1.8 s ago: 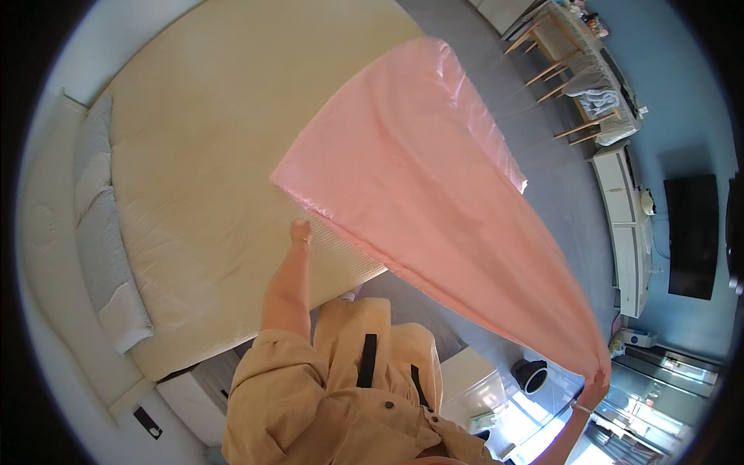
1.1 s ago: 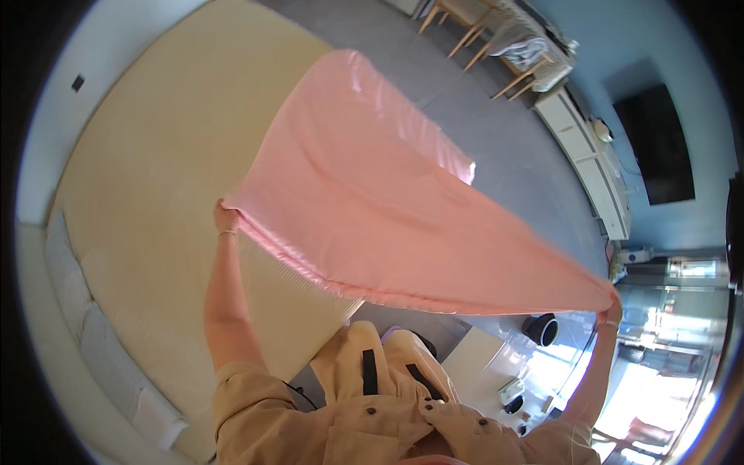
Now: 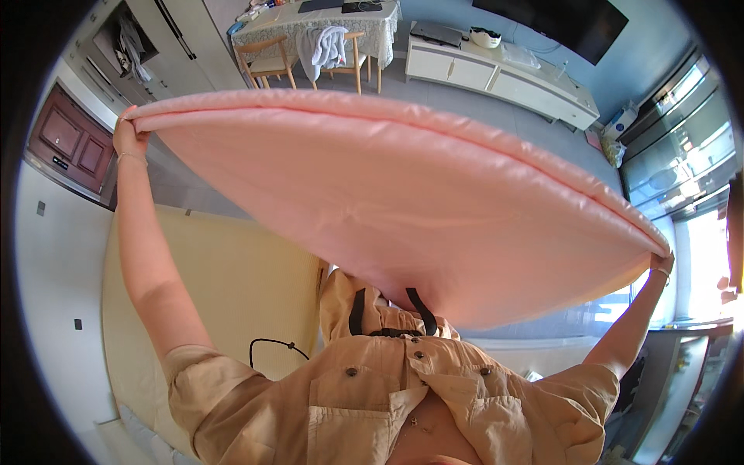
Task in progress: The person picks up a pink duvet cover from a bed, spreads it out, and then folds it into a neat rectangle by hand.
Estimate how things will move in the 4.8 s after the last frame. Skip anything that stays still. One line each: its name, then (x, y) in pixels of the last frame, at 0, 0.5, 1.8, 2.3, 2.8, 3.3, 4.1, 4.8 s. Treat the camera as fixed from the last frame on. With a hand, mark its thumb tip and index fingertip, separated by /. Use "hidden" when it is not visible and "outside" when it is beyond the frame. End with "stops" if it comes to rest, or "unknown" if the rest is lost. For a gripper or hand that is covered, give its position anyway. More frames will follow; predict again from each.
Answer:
pink duvet cover: (401, 198) (332, 63) (190, 53) (145, 115) hidden (104, 248) (145, 261) (123, 231)
left hand: (128, 115)/(131, 106) (136, 102)/(136, 93) (150, 59)/(153, 53) (84, 186)/(84, 180) unknown
right hand: (665, 242)/(657, 234) (612, 71)/(612, 69) outside (93, 104)/(93, 107) (73, 74)/(70, 76) (109, 150)/(110, 153) (125, 175)/(124, 176) (126, 182)/(128, 187)

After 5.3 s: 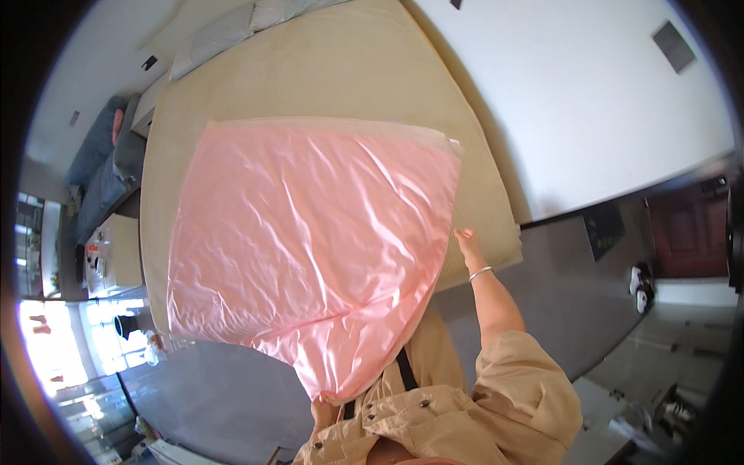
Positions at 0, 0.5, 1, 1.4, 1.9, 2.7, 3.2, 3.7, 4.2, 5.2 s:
pink duvet cover: (314, 238) (323, 237) (310, 236) (283, 275) (199, 292) (177, 276) (205, 270) (224, 267) (232, 264) (235, 282)
left hand: (328, 394)/(334, 394) (337, 415)/(341, 410) (326, 439)/(331, 436) (336, 449)/(336, 449) (212, 425)/(213, 419) (162, 346)/(165, 341) (187, 326)/(188, 331) (190, 339)/(193, 337) (191, 334)/(198, 332) (192, 330)/(199, 329)
right hand: (456, 231)/(463, 231) (442, 163)/(444, 169) (442, 140)/(441, 139) (414, 118)/(408, 121) (300, 62)/(298, 62) (195, 70)/(199, 67) (233, 299)/(223, 279) (262, 330)/(262, 312) (276, 358)/(285, 354) (281, 359)/(273, 347)

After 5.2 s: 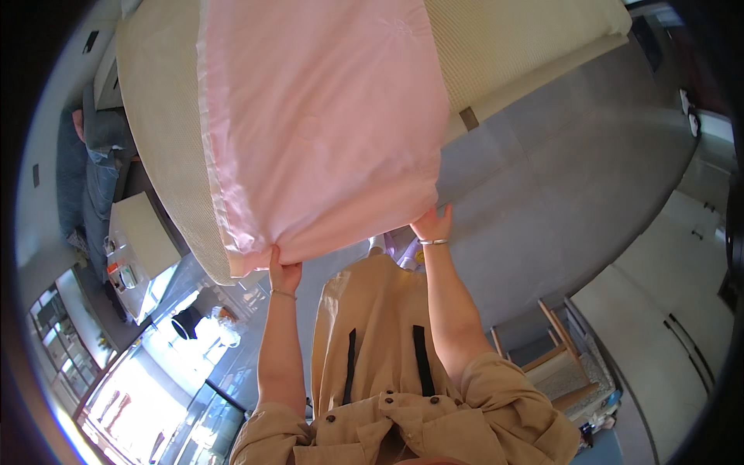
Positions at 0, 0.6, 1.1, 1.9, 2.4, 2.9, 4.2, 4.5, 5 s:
pink duvet cover: (325, 110) (318, 104) (282, 125) (311, 115) (306, 115) (278, 245) (309, 50) (299, 50) (309, 68)
left hand: (273, 245)/(283, 238) (212, 221)/(226, 204) (149, 227)/(164, 199) (267, 251)/(274, 250) (262, 264)/(270, 257) (223, 361)/(224, 342) (217, 141)/(210, 148) (209, 143)/(214, 148) (226, 182)/(226, 186)
right hand: (447, 201)/(428, 187) (305, 245)/(305, 226) (399, 191)/(395, 180) (438, 211)/(425, 208) (444, 245)/(437, 233) (463, 391)/(450, 365) (453, 98)/(463, 100) (450, 79)/(452, 80) (451, 105)/(454, 121)

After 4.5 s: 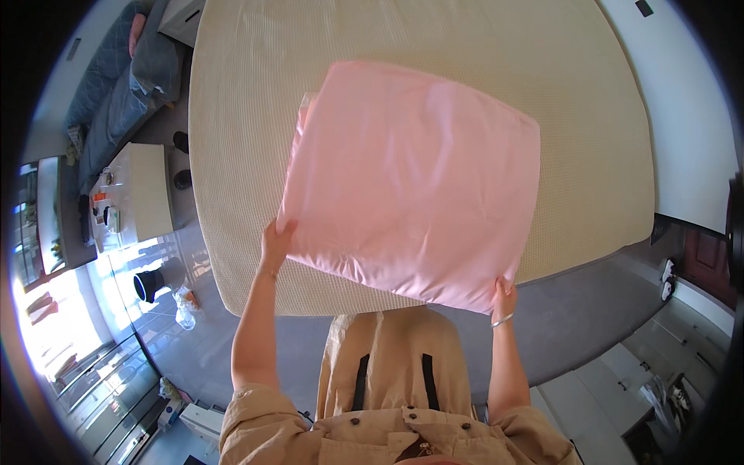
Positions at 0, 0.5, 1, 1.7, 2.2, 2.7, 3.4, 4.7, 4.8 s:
pink duvet cover: (413, 188) (407, 199) (437, 242) (622, 461) (688, 353) hidden (629, 174) (639, 203) (639, 203)
left hand: (295, 221)/(293, 219) (290, 253)/(283, 248) (262, 233)/(266, 222) (626, 392)/(629, 367) (689, 297)/(686, 278) (721, 208)/(712, 186) (568, 233)/(551, 224) (551, 358)/(548, 357) (552, 361)/(549, 360)
right hand: (499, 277)/(499, 272) (488, 291)/(481, 292) (521, 312)/(516, 297) (619, 447)/(624, 434) (707, 342)/(708, 331) unknown

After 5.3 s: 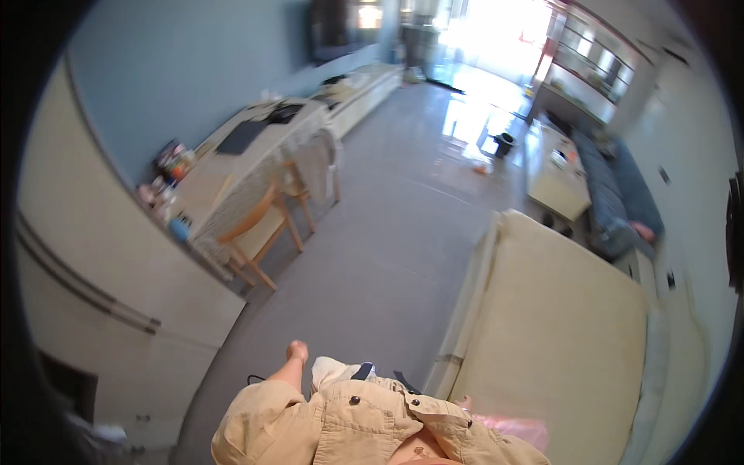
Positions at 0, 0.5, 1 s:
left hand: (293, 343)/(293, 345) (280, 385)/(282, 386) outside
right hand: (447, 397)/(457, 390) (388, 295)/(387, 291) (265, 367)/(262, 367)

